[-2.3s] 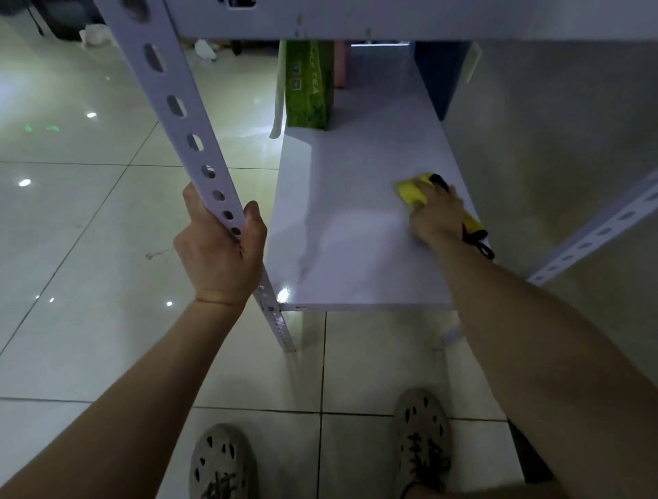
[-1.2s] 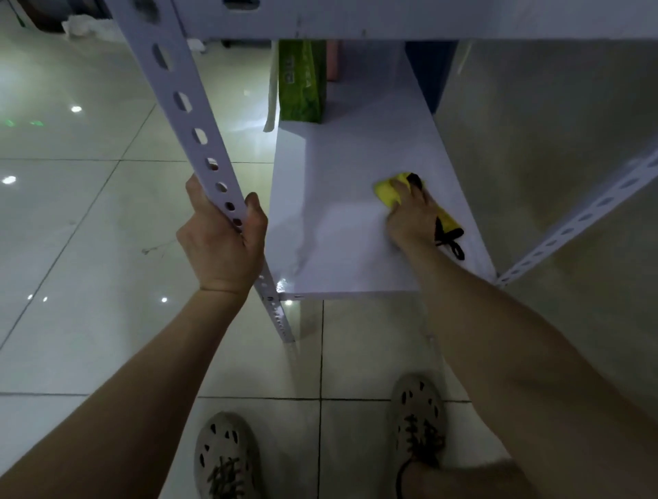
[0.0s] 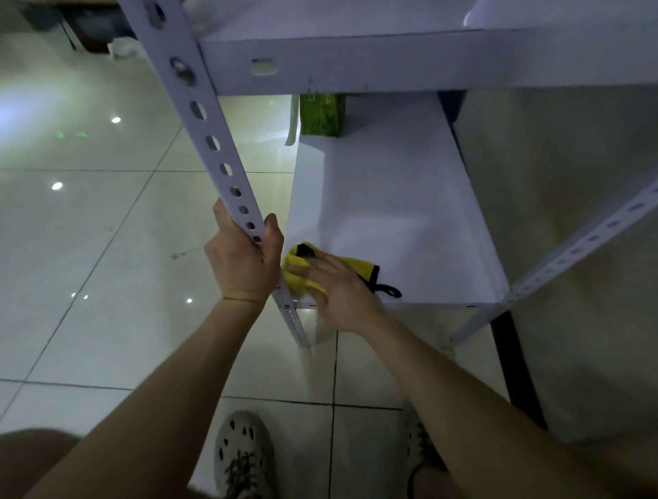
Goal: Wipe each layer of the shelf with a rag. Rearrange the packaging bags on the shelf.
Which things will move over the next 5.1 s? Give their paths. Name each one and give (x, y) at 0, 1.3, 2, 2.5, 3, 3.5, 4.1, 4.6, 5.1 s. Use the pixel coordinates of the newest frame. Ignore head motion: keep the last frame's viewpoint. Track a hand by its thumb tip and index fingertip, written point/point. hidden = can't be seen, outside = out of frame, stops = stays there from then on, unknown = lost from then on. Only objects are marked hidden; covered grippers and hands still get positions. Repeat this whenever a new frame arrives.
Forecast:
yellow rag with black trim: (331, 272) (415, 224) outside outside stops
left hand: (266, 205)/(236, 200) (305, 266)/(288, 261) (212, 242)/(206, 230) (129, 457)/(129, 409) (94, 447)/(95, 412) outside/(21, 494) unknown
right hand: (316, 287)/(296, 264) (454, 282)/(425, 196) outside (235, 487)/(253, 395) (170, 431)/(182, 378) (146, 417)/(172, 381) unknown

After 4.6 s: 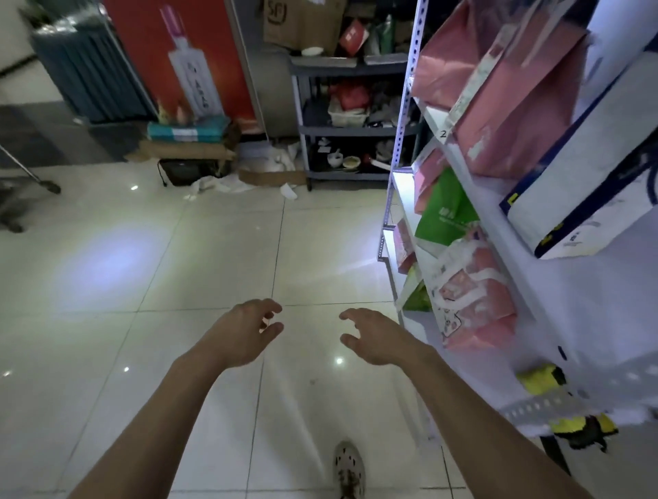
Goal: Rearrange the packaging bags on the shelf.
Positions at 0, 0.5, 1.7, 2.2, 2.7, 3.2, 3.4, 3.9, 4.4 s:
green pizza bag marked 14: hidden hidden outside outside outside outside outside (500, 222) (577, 267)
dark blue bag with long receipt: (586, 165) (586, 165) (586, 165) (586, 165) (586, 165) (586, 165) (586, 165) (586, 165) (613, 161)
left hand: (280, 323)/(280, 308) (304, 212)/(310, 206) (434, 102)/(447, 98) outside outside outside outside (460, 166)/(469, 163) (532, 207)/(562, 192)
right hand: (341, 335)/(342, 313) (359, 235)/(369, 224) (446, 131)/(471, 120) outside outside outside outside (441, 286)/(445, 285) (511, 328)/(518, 329)

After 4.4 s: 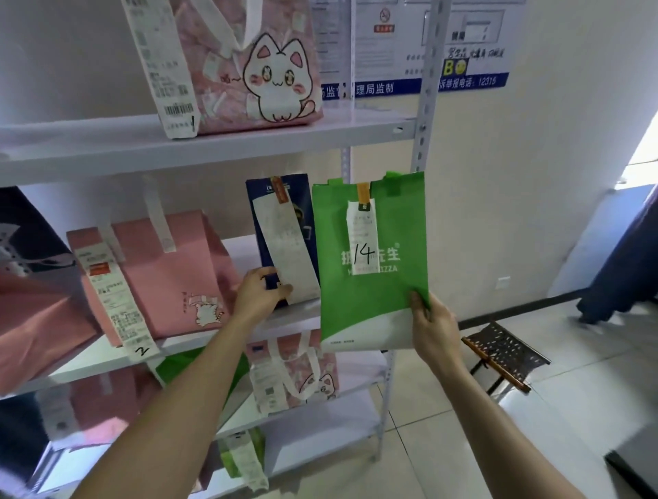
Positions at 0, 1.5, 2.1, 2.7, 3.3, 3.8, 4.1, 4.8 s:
green pizza bag marked 14: (372, 263) (330, 240) stops
dark blue bag with long receipt: (284, 240) (231, 261) stops
pink cat-print bag marked 1: (231, 64) (231, 64) (231, 64) (177, 39) outside (21, 42) stops
left hand: (292, 285)/(277, 271) (308, 309)/(287, 289) (190, 216)/(191, 202) (155, 125)/(119, 66) outside outside outside outside
right hand: (415, 292)/(405, 295) (364, 274)/(382, 250) (256, 171)/(261, 156) (212, 99)/(266, 72) outside outside outside (20, 111)/(44, 17)

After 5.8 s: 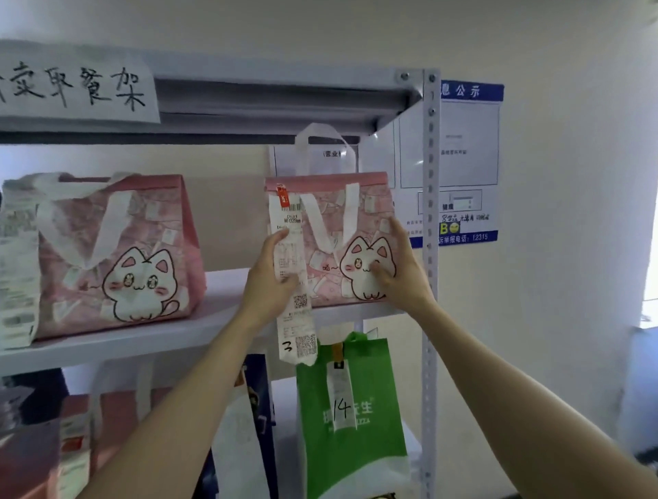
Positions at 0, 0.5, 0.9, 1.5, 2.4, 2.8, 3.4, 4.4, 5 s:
pink cat-print bag marked 1: (103, 255) (103, 255) (103, 255) (75, 250) outside outside outside stops
pink cat-print bag marked 3: (334, 242) (329, 237) (353, 231) stops
plain pink bag marked 2: (103, 437) (103, 437) (103, 437) (103, 437) (103, 437) (103, 437) (127, 462) outside (37, 229)
left hand: (295, 277)/(290, 231) (293, 284)/(290, 240) (184, 299)/(180, 259) (36, 310)/outside outside outside outside outside outside
right hand: (373, 263)/(392, 215) (385, 267)/(405, 219) (291, 252)/(297, 221) (98, 305)/(148, 277) outside outside outside/(178, 496) outside (119, 280)/(118, 235)

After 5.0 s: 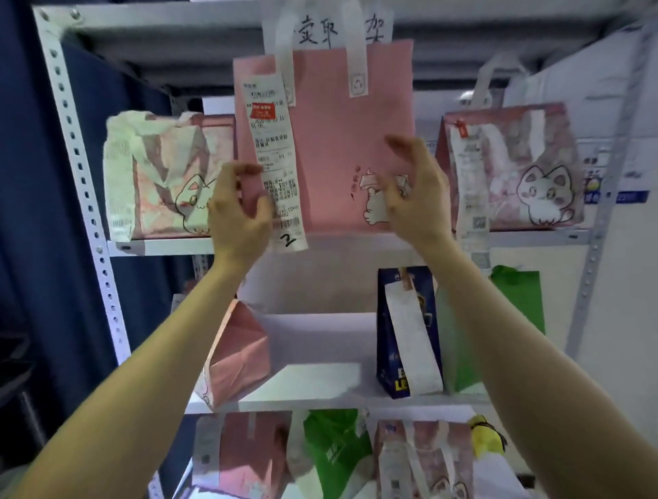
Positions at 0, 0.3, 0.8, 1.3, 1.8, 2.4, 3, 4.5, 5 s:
plain pink bag marked 2: (325, 142) (332, 174) (332, 175) (336, 174) (335, 183) (335, 183) (335, 183) hidden hidden
pink cat-print bag with small label: (231, 355) (231, 355) (231, 355) (231, 355) (231, 355) (231, 355) (215, 340) outside outside
left hand: (260, 198)/(257, 174) (280, 217)/(285, 190) (283, 230)/(294, 209) (274, 232)/(294, 214) (264, 246)/(273, 226) (202, 410)/(205, 406) (171, 379)/(176, 360) outside outside
right hand: (385, 178)/(391, 144) (387, 200)/(380, 168) (384, 218)/(375, 187) (392, 229)/(375, 192) (392, 237)/(391, 211) (285, 414)/(284, 404) (227, 348)/(232, 348) outside outside

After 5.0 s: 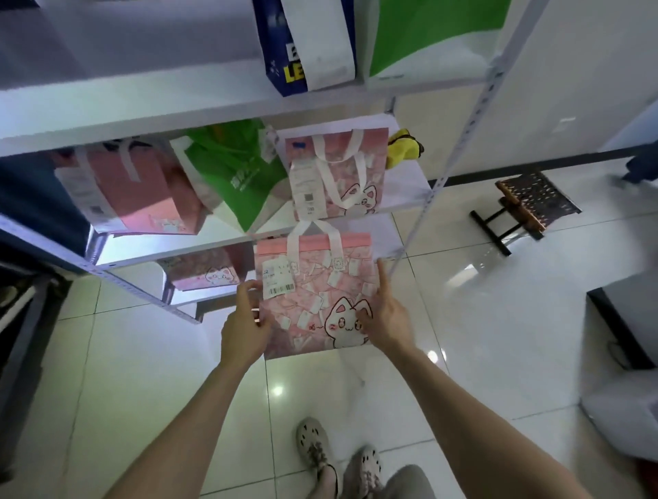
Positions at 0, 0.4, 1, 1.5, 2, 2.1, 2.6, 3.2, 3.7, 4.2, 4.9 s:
pink cat-print bag with small label: (316, 294) (338, 295) (342, 249) (342, 232) (341, 238) (345, 244) stops
pink cat-print bag with receipt 046: (336, 175) (336, 175) (336, 175) (336, 175) (336, 175) (336, 175) (337, 180) (338, 176) (338, 177) (347, 196) (287, 197)
left hand: (267, 313)/(259, 286) (324, 328)/(319, 309) (321, 277)/(322, 257) (317, 255)/(318, 240) (318, 263)/(318, 246) (320, 259)/(318, 247) (318, 210)/(282, 189) (315, 216)/(293, 193) (319, 223)/(295, 192) (326, 234)/(308, 209) (263, 246)/(230, 221)
right hand: (367, 311)/(381, 260) (379, 308)/(367, 283) (372, 264)/(367, 246) (366, 248)/(364, 235) (363, 252)/(364, 240) (359, 248)/(360, 244) (345, 204)/(378, 171) (348, 204)/(370, 187) (350, 203)/(369, 186) (360, 221)/(377, 205) (316, 233)/(341, 215)

